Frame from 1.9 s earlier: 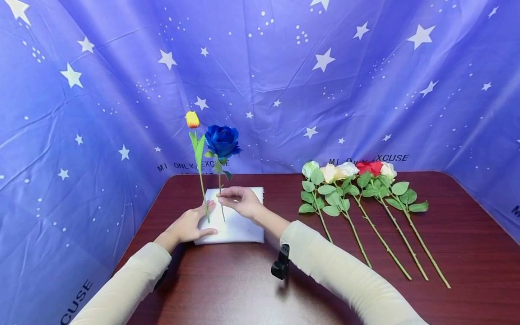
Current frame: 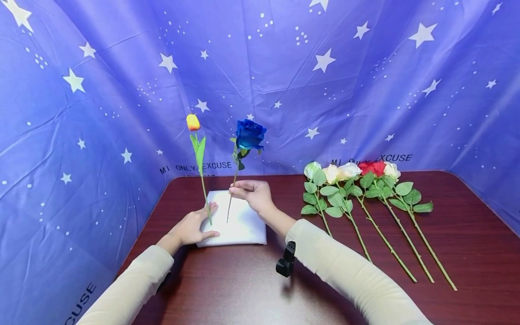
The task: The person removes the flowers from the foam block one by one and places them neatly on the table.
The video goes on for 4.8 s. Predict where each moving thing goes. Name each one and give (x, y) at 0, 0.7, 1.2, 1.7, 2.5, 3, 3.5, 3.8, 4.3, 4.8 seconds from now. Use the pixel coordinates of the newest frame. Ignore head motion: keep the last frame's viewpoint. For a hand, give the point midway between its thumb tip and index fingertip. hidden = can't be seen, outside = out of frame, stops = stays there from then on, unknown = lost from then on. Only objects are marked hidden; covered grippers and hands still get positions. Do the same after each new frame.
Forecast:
blue rose: (238, 166) (237, 167) (238, 167) (242, 157) (275, 162) (288, 180) (295, 191) (297, 198) (304, 208) (305, 209)
right hand: (234, 189) (235, 188) (235, 187) (237, 177) (273, 179) (291, 192) (301, 204) (303, 210) (308, 215) (308, 217)

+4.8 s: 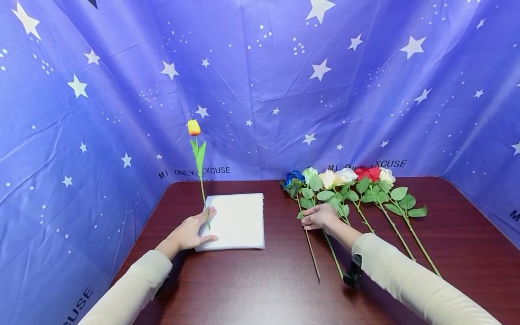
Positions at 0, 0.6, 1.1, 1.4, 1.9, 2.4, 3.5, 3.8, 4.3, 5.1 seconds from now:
yellow-orange tulip: (201, 173) (201, 173) (201, 173) (201, 173) (201, 173) (198, 173) (199, 193) (204, 191) (214, 191) (222, 189)
right hand: (306, 220) (300, 211) (261, 199) (237, 197) (214, 195) (210, 194) (202, 213) (204, 212) (211, 210) (217, 206)

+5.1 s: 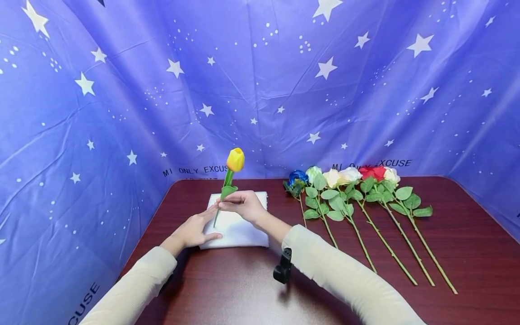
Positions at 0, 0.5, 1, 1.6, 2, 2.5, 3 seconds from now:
yellow-orange tulip: (227, 188) (244, 180) (260, 192) (279, 212) (283, 222) stops
right hand: (222, 205) (238, 194) (262, 196) (281, 212) (285, 219) (284, 219) unknown

